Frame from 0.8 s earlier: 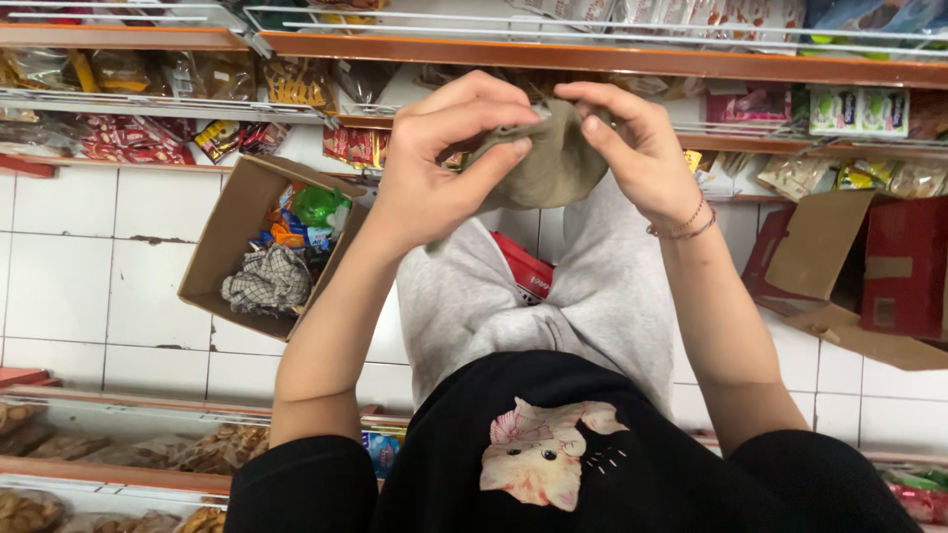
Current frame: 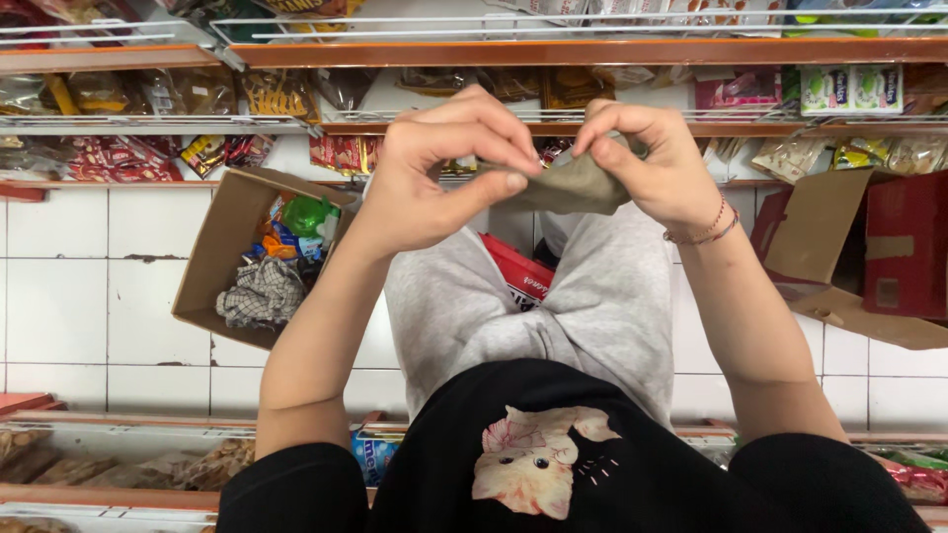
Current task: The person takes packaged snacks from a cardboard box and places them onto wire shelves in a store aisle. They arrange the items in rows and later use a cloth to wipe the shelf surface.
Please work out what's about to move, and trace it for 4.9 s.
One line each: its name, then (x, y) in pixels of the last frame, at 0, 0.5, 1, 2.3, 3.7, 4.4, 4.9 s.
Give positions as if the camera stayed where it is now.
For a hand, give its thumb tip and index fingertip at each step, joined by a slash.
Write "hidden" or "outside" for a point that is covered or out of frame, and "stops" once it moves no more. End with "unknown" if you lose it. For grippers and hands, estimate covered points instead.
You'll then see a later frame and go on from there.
olive green cloth: (570, 181) (611, 169) (620, 144) (582, 91) (593, 96) outside outside
left hand: (520, 184)/(526, 173) (557, 207)/(562, 200) (568, 187)/(575, 170) (512, 86)/(515, 57) (518, 62)/(514, 20) (512, 24)/outside outside
right hand: (587, 144)/(581, 151) (634, 141)/(639, 142) (645, 109)/(643, 116) (614, 115)/(626, 83) (634, 98)/(646, 95) (744, 18)/(673, 8) outside

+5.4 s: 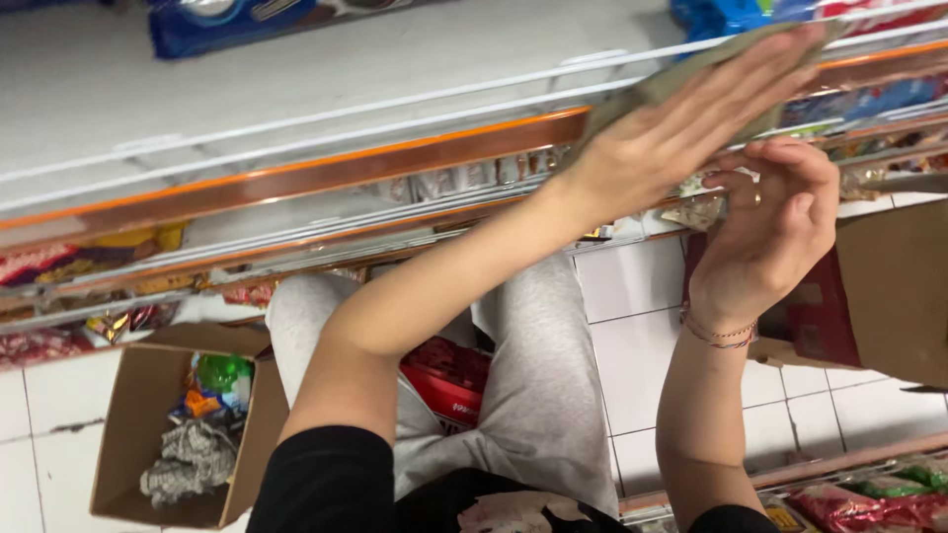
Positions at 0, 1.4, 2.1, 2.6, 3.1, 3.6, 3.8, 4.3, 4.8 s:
olive green cloth: (696, 89) (763, 87) (562, 141) (815, 81) (750, 97) outside outside outside (470, 126)
left hand: (702, 122)/(772, 78) (774, 124)/(854, 77) (605, 166)/(649, 123) (800, 120)/(894, 64) (820, 158)/(837, 82) outside (946, 154)/outside (897, 102)/outside (490, 155)/(525, 115)
right hand: (806, 195)/(770, 161) (903, 212)/(882, 180) (855, 203)/(840, 173) (868, 148)/(936, 80) (907, 128)/outside outside (941, 201)/outside (844, 159)/(908, 140) (669, 187)/(702, 155)

